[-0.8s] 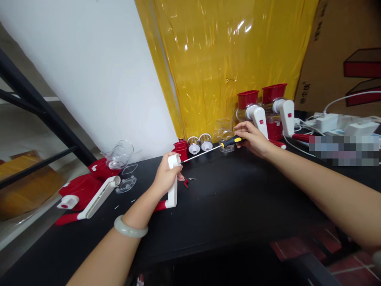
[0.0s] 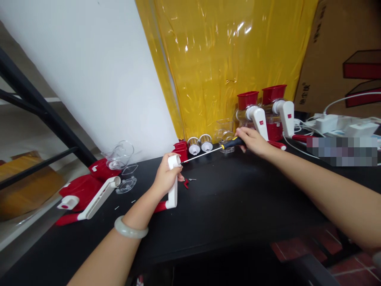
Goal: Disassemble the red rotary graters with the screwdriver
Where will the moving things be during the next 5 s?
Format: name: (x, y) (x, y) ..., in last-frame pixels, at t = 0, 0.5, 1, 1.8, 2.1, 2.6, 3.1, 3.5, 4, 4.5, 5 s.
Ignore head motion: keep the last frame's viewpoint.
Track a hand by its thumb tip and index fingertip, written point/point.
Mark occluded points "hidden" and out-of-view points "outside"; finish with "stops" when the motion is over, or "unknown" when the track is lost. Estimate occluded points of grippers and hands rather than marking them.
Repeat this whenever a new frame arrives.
right hand: (235, 130)/(238, 137) (233, 131)/(236, 137) (235, 131)/(237, 135) (236, 130)/(237, 135) (234, 133)/(237, 133) (234, 131)/(238, 136) (236, 130)/(237, 135) (236, 129)/(237, 137) (237, 127)/(237, 137) (239, 124)/(239, 134) (239, 123)/(239, 132)

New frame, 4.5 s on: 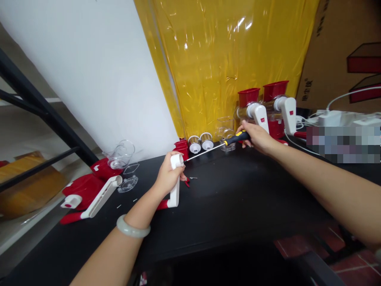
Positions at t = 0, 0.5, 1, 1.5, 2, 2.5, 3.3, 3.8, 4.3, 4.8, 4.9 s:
right hand: (239, 123)/(239, 132) (239, 121)/(239, 131) (242, 123)/(243, 128) (241, 124)/(242, 129) (241, 122)/(242, 129) (242, 123)/(243, 128) (241, 122)/(243, 129) (241, 122)/(243, 128) (243, 121)/(245, 127) (241, 124)/(243, 129) (241, 124)/(242, 130)

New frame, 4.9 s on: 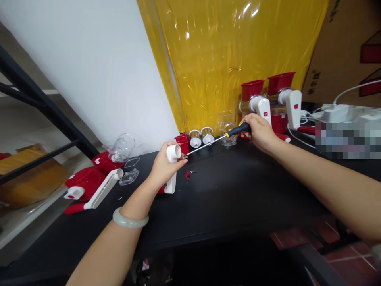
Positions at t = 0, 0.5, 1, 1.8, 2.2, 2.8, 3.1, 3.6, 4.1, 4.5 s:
black and yellow screwdriver: (222, 137) (223, 138) (223, 144) (223, 145) (222, 133) (213, 140) stops
white crank handle with red grip: (171, 179) (171, 181) (169, 184) (170, 184) (168, 167) (164, 156) (165, 157) (160, 154) (162, 152) (169, 158)
left hand: (187, 160)/(178, 147) (186, 164)/(183, 151) (186, 168)/(187, 157) (187, 169)/(188, 157) (174, 149)/(166, 140) (173, 149)/(155, 144) (173, 149)/(156, 145) (168, 151)/(151, 149) (168, 155)/(161, 140) (170, 157)/(169, 142)
right hand: (242, 117)/(244, 123) (242, 119)/(243, 123) (237, 123)/(239, 128) (237, 123)/(240, 128) (247, 112)/(248, 121) (241, 117)/(241, 126) (242, 117)/(240, 127) (238, 118)/(238, 128) (236, 120)/(238, 132) (238, 121)/(240, 133)

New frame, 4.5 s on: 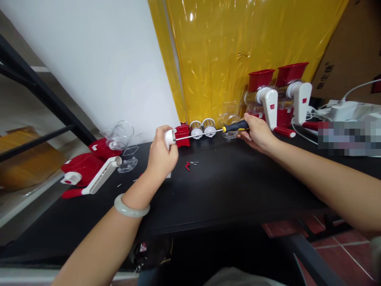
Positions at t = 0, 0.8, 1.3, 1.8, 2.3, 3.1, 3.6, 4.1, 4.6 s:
white crank handle with red grip: (170, 146) (167, 172) (171, 177) (171, 173) (170, 172) (170, 168) (171, 160) (172, 165) (170, 166)
left hand: (171, 145)/(170, 130) (176, 153)/(175, 139) (182, 160)/(182, 147) (180, 155)/(180, 143) (179, 154)/(176, 142) (179, 150)/(175, 136) (172, 137)/(169, 129) (180, 137)/(178, 138) (175, 134)/(174, 137)
right hand: (244, 110)/(245, 124) (244, 112)/(245, 123) (245, 109)/(244, 119) (238, 114)/(246, 128) (236, 117)/(241, 129) (242, 109)/(240, 126) (238, 119)/(244, 129) stops

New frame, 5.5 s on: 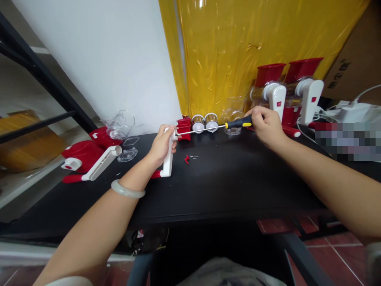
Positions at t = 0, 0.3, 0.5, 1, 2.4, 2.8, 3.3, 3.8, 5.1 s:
white crank handle with red grip: (168, 159) (168, 159) (168, 160) (162, 152) (162, 137) (168, 142) (168, 159) (170, 160) (169, 162)
left hand: (176, 126)/(173, 131) (175, 126)/(173, 131) (175, 125)/(174, 131) (162, 116)/(169, 122) (150, 130)/(160, 122) (160, 123)/(171, 125) (168, 124)/(176, 130) (169, 124)/(176, 131) (169, 126)/(176, 134)
right hand: (250, 109)/(247, 121) (253, 110)/(246, 120) (253, 111)/(247, 119) (248, 116)/(244, 119) (261, 103)/(252, 117) (261, 106)/(254, 117) (263, 107)/(255, 117) (251, 110)/(250, 112) (248, 113)/(250, 123)

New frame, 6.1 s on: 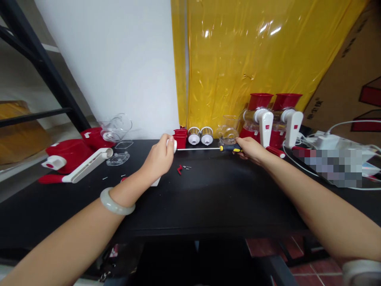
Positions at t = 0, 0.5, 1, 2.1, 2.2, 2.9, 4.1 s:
left hand: (172, 140)/(174, 146) (172, 140)/(172, 148) (165, 132)/(168, 140) (173, 139)/(175, 147) stops
right hand: (233, 138)/(235, 151) (235, 133)/(236, 147) (226, 139)/(230, 148) (233, 136)/(237, 149) (233, 136)/(237, 148) (234, 136)/(239, 146) (232, 137)/(234, 141)

